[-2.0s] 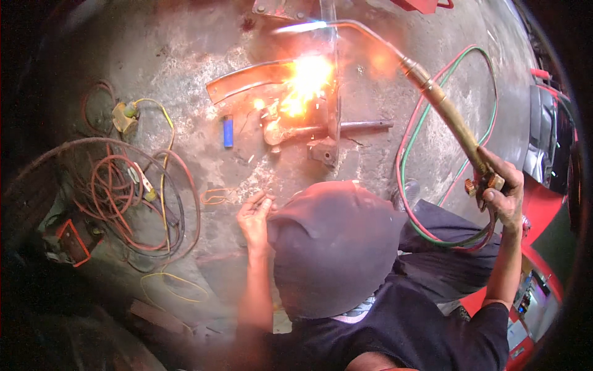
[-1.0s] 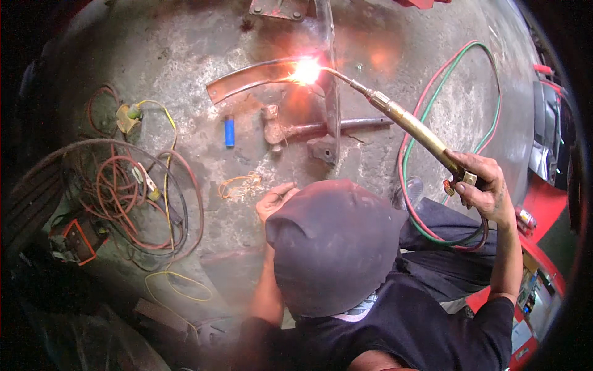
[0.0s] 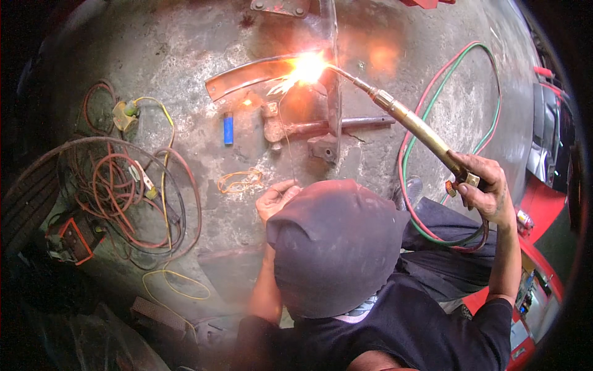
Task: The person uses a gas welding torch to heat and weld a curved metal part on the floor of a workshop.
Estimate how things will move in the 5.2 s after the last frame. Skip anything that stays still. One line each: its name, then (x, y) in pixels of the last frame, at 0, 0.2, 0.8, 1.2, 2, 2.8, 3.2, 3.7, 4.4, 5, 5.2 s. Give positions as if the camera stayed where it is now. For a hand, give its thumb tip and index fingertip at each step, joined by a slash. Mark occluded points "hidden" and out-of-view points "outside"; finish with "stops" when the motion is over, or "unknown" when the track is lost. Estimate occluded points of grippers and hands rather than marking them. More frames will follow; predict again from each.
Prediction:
brass gas welding torch: (409, 119) (408, 120) (408, 119) (408, 119) (410, 120) (409, 120) (411, 117) (472, 89) (511, 101) (519, 105) (524, 97)
metal frame with curved arm: (308, 68) (308, 68) (308, 68) (308, 68) (308, 68) (308, 68) (308, 68) (308, 68) (319, 77) (328, 56) (308, 73)
thin filler wire with coiled orange end: (244, 181) (244, 181) (243, 180) (244, 179) (244, 176) (245, 176) (233, 185) (193, 197) stops
left hand: (295, 188)/(293, 181) (295, 188)/(292, 181) (295, 187)/(293, 180) (296, 188)/(293, 179) (297, 186)/(293, 179) (297, 185)/(293, 178) (288, 187)/(285, 181) (237, 200)/(234, 197) (217, 98)/(222, 100) (377, 117)/(365, 108) (424, 126)/(419, 115)
right hand: (460, 190)/(450, 153) (459, 191)/(450, 154) (460, 190)/(450, 153) (460, 189)/(450, 153) (461, 191)/(450, 154) (460, 191)/(450, 155) (466, 197)/(457, 156) (506, 191)/(502, 150) (518, 204)/(517, 164) (523, 189)/(521, 152) (526, 193)/(529, 162)

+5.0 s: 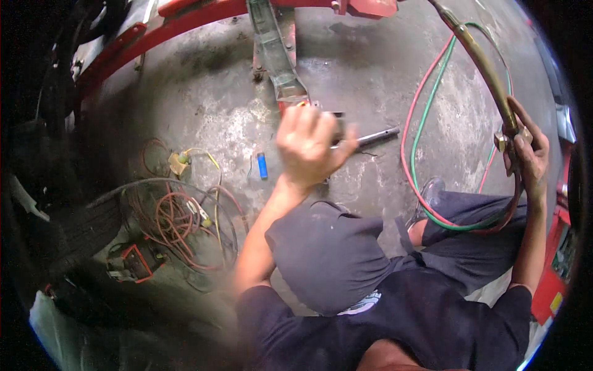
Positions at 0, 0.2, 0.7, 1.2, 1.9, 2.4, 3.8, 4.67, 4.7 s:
brass gas welding torch: (477, 58) (485, 47) (486, 57) (468, 71) (403, 124) (399, 121) stops
metal frame with curved arm: (293, 97) (299, 111) (326, 111) (313, 112) stops
thin filler wire with coiled orange end: (239, 218) (239, 218) (239, 218) (239, 218) (258, 218) (288, 186) (261, 165) hidden hidden
left hand: (346, 127)/(329, 123) (398, 122)/(384, 113) (406, 111)/(408, 103) (299, 157)/(296, 152) (285, 218)/(286, 215) (306, 196)/(307, 197) (289, 180)/(281, 178) (292, 186)/(291, 187) (290, 190)/(289, 189)
right hand: (515, 138)/(506, 103) (527, 143)/(522, 110) (531, 156)/(526, 123) (526, 176)/(524, 136) (477, 185)/(457, 143) (462, 168)/(441, 132) stops

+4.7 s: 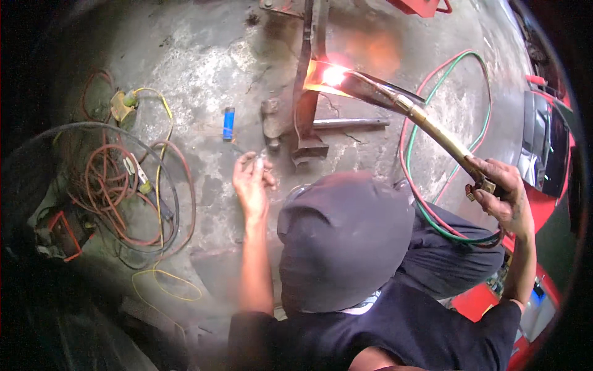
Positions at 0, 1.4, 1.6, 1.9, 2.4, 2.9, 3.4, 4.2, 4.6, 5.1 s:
thin filler wire with coiled orange end: hidden (252, 159) (256, 157) (225, 166) (255, 149) (263, 141) (262, 141) (265, 139) stops
left hand: (258, 159)/(255, 158) (290, 210)/(299, 205) (298, 209)/(307, 201) (284, 209)/(286, 199) (294, 194)/(297, 183) (298, 191)/(301, 184) stops

